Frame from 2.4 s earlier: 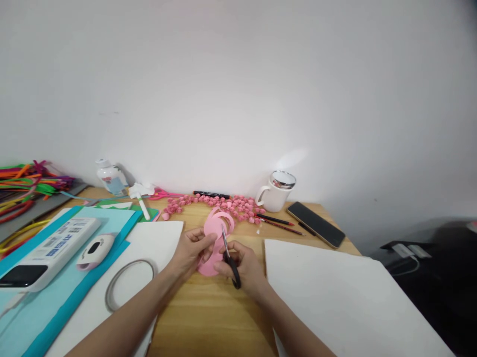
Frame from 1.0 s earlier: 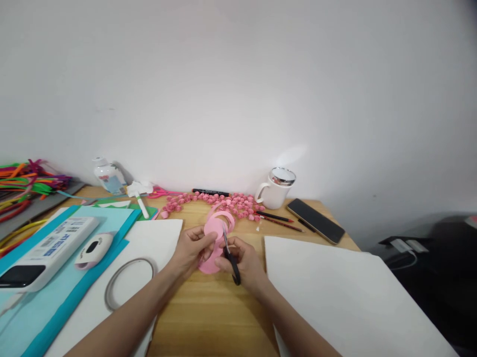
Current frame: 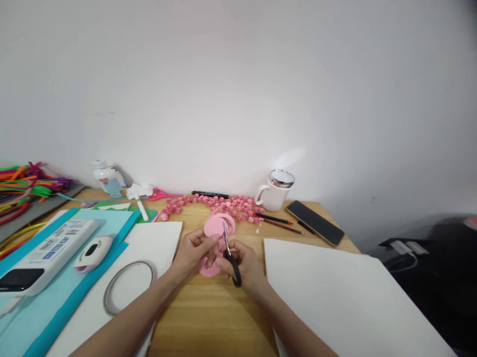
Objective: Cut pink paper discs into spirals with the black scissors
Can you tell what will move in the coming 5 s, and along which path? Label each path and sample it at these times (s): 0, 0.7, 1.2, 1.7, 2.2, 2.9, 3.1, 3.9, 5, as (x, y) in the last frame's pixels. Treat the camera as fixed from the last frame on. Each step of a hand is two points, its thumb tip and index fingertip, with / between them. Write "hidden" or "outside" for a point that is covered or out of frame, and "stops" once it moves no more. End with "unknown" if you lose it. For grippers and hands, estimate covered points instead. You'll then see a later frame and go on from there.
left hand: (218, 235)/(215, 244) (218, 238)/(215, 249) (216, 236)/(211, 247) (215, 231)/(216, 248) (219, 237)/(216, 256) (219, 237)/(217, 254) (219, 237)/(217, 254) (216, 233)/(213, 253) (215, 234)/(212, 248)

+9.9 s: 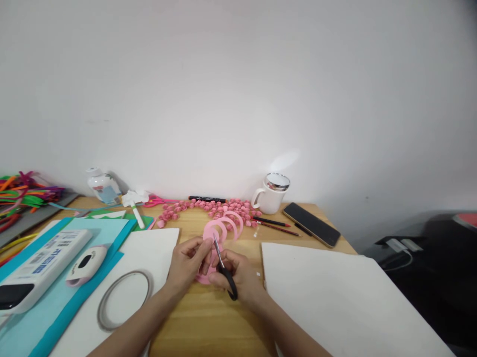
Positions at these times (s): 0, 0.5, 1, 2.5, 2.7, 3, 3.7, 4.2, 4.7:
black-handled scissors: (223, 268) (224, 269) (224, 268) (250, 247) (255, 234) (238, 231) (261, 207) (263, 232) (277, 218)
pink paper disc cut into a spiral: (222, 227) (222, 233) (223, 232) (227, 231) (227, 236) (225, 237) (243, 222) (246, 258) (244, 231)
small round pink paper offcut: hidden hidden hidden (214, 237) (234, 264) outside stops
left hand: (212, 241)/(208, 263) (214, 245)/(210, 264) (215, 246)/(211, 265) (213, 245)/(212, 259) (232, 271)/(224, 283) (229, 285)/(220, 284) (206, 271)/(206, 261) (205, 262)/(202, 261) (206, 259)/(197, 264)
right hand: (207, 285)/(215, 271) (207, 282)/(216, 267) (208, 281)/(216, 267) (237, 240)/(242, 238) (246, 228)/(250, 226) (230, 230)/(235, 229) (259, 218)/(257, 212) (255, 238)/(259, 235) (261, 226)/(260, 222)

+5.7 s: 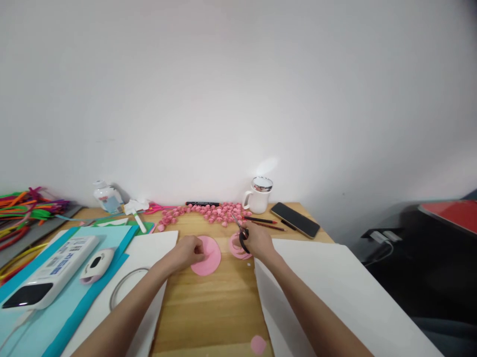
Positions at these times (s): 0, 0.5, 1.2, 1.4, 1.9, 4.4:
black-handled scissors: (243, 235) (259, 207) (257, 211) (259, 206) (277, 213) hidden
pink paper disc cut into a spiral: (238, 246) (230, 224) (231, 233) (232, 234) (224, 235) (239, 251)
left hand: (206, 257)/(197, 260) (223, 249)/(222, 221) (228, 235)/(229, 219) (233, 247)/(235, 224) (218, 225)/(215, 203) unknown
right hand: (241, 240)/(243, 234) (244, 218)/(249, 211) (241, 220)/(248, 210) (243, 216)/(251, 206) (257, 221)/(261, 213) unknown

